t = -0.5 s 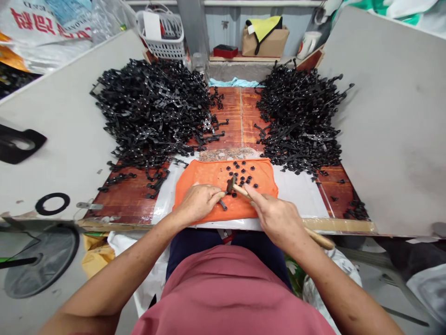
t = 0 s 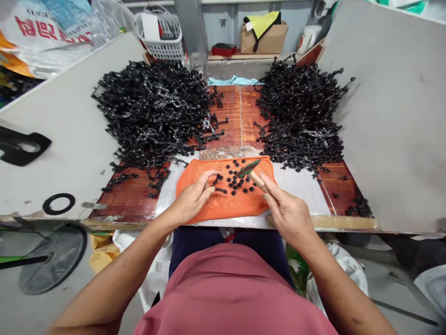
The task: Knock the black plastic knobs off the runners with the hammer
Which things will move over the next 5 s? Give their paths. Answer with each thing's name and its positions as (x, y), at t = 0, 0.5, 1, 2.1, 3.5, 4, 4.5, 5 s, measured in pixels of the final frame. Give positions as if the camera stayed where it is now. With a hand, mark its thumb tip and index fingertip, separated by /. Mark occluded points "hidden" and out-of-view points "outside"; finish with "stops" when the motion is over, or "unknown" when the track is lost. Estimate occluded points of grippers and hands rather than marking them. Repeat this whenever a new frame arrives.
green-headed hammer with wooden handle: (263, 186) (278, 212) (277, 213) (253, 201) (252, 204) (282, 201) (278, 203) (277, 202)
black plastic runner: (215, 185) (222, 190) (223, 191) (224, 191) (235, 226) (208, 190) (218, 190) (220, 190)
left hand: (216, 192)/(221, 183) (226, 197)/(223, 203) (230, 197)/(224, 202) (230, 197)/(224, 202) (230, 235)/(243, 213) (214, 178)/(219, 178) (223, 174)/(223, 180) (226, 175)/(225, 178)
right hand: (269, 201)/(262, 180) (288, 227)/(282, 207) (286, 228)/(281, 209) (263, 212)/(255, 193) (243, 220)/(241, 216) (274, 208)/(271, 204) (272, 211)/(269, 207) (275, 208)/(270, 209)

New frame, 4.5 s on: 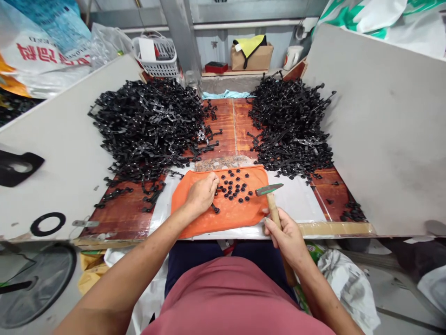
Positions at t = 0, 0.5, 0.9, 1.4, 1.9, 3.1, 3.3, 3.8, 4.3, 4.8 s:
green-headed hammer with wooden handle: (274, 211) (272, 210) (267, 202) (266, 204) (245, 193) (317, 166) (312, 152) (332, 154) (289, 216) (273, 206)
black plastic runner: hidden hidden hidden hidden hidden hidden hidden (317, 172) (270, 198) (220, 202)
right hand: (268, 220)/(266, 216) (271, 217)/(267, 218) (271, 212)/(268, 219) (268, 213)/(263, 213) (253, 204)/(246, 187) (316, 178)/(312, 175) (315, 165)/(311, 162) (318, 158)/(318, 157) (277, 211)/(274, 207) (263, 217)/(263, 212)

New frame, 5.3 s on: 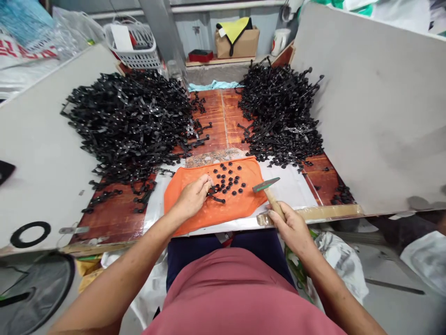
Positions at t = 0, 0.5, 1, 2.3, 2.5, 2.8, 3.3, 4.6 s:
green-headed hammer with wooden handle: (275, 204) (273, 205) (239, 193) (265, 197) (270, 200) (267, 201) (262, 197) (243, 196)
left hand: (214, 186)/(213, 193) (213, 188)/(214, 192) (214, 187)/(212, 189) (213, 192)/(217, 185) (216, 193)/(219, 188) (216, 192)/(219, 188) (217, 194)/(219, 190) (210, 199)/(216, 201)
right hand: (274, 216)/(270, 213) (274, 215)/(269, 214) (248, 202)/(239, 185) (273, 208)/(266, 191) (277, 211)/(271, 195) (275, 211)/(270, 195) (270, 209)/(264, 191) (254, 207)/(241, 189)

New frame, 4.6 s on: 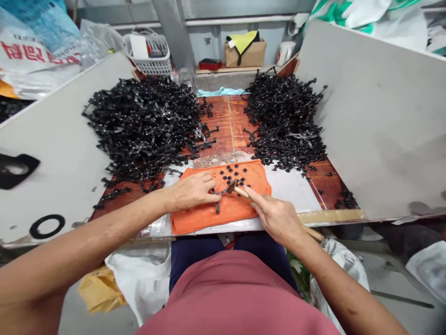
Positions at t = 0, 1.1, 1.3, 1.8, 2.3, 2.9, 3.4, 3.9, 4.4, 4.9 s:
green-headed hammer with wooden handle: (250, 197) (270, 202) (270, 202) (252, 174) (243, 164) (241, 171) (255, 161) (291, 197) (286, 201) (287, 203)
black plastic runner: (218, 198) (216, 171) (215, 171) (212, 172) (213, 170) (213, 170) (213, 169) hidden hidden hidden
left hand: (218, 199)/(224, 201) (219, 172)/(216, 177) (219, 172)/(216, 177) (218, 173)/(216, 178) (219, 172)/(218, 176) (219, 173)/(217, 177) (219, 174)/(219, 173) (195, 65)/(179, 65) (255, 138)/(254, 139) (256, 140)/(253, 140)
right hand: (261, 208)/(248, 190) (279, 213)/(273, 198) (279, 214)/(273, 198) (261, 183)/(253, 169) (247, 175)/(240, 160) (247, 175)/(240, 162) (261, 172)/(255, 157) (289, 204)/(281, 192) (289, 210)/(279, 197) (288, 211)/(279, 197)

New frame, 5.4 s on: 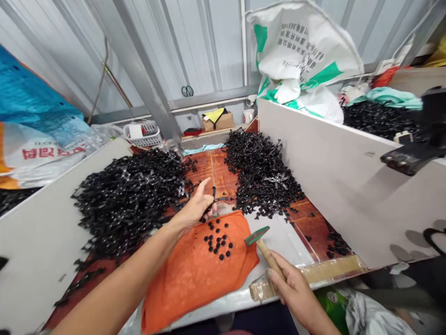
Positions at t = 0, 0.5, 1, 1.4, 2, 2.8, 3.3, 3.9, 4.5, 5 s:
green-headed hammer with wooden handle: (270, 260) (271, 253) (271, 252) (272, 253) (240, 237) (232, 237) (221, 238) (241, 231) (265, 259) (265, 260)
black plastic runner: (211, 204) (195, 241) (199, 236) (200, 236) (200, 236) (200, 236) (199, 236) (185, 234) (196, 245) (203, 245)
left hand: (218, 196)/(216, 185) (196, 249)/(199, 251) (201, 242)/(202, 244) (202, 241)/(204, 243) (203, 240)/(205, 242) (203, 241)/(206, 241) (203, 241)/(205, 243) (184, 235)/(187, 233) (197, 238)/(194, 253) (206, 238)/(205, 250)
right hand: (271, 269)/(264, 252) (269, 269)/(268, 251) (268, 269)/(267, 253) (269, 268)/(268, 251) (248, 248)/(242, 234) (239, 246)/(233, 231) (232, 246)/(221, 228) (250, 247)/(243, 224) (276, 276)/(269, 255) (275, 275)/(267, 254)

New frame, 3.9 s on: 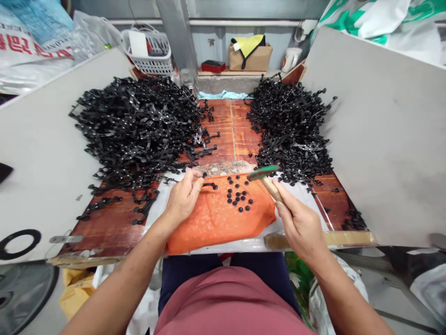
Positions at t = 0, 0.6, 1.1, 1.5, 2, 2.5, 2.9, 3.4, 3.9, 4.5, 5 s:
green-headed hammer with wooden handle: (275, 192) (283, 221) (283, 221) (284, 220) (264, 193) (251, 196) (259, 191) (260, 218) (254, 231) (272, 247) (272, 248)
black plastic runner: (206, 183) (217, 195) (223, 197) (223, 197) (223, 197) (222, 198) (229, 205) (226, 209) (202, 228) (220, 227) (220, 227)
left hand: (206, 184)/(206, 183) (219, 189)/(214, 202) (226, 191)/(223, 202) (226, 191)/(223, 200) (227, 192)/(222, 202) (227, 192)/(224, 202) (234, 200)/(228, 201) (217, 209)/(212, 187) (211, 209)/(210, 220) (224, 217)/(223, 220) (225, 217)/(223, 218)
right hand: (283, 208)/(277, 185) (293, 236)/(287, 218) (292, 235)/(286, 217) (293, 234)/(286, 217) (276, 210)/(268, 189) (260, 206)/(251, 189) (252, 202)/(249, 197) (241, 230)/(248, 229) (243, 248)/(244, 240) (270, 258)/(272, 262) (270, 258)/(272, 264)

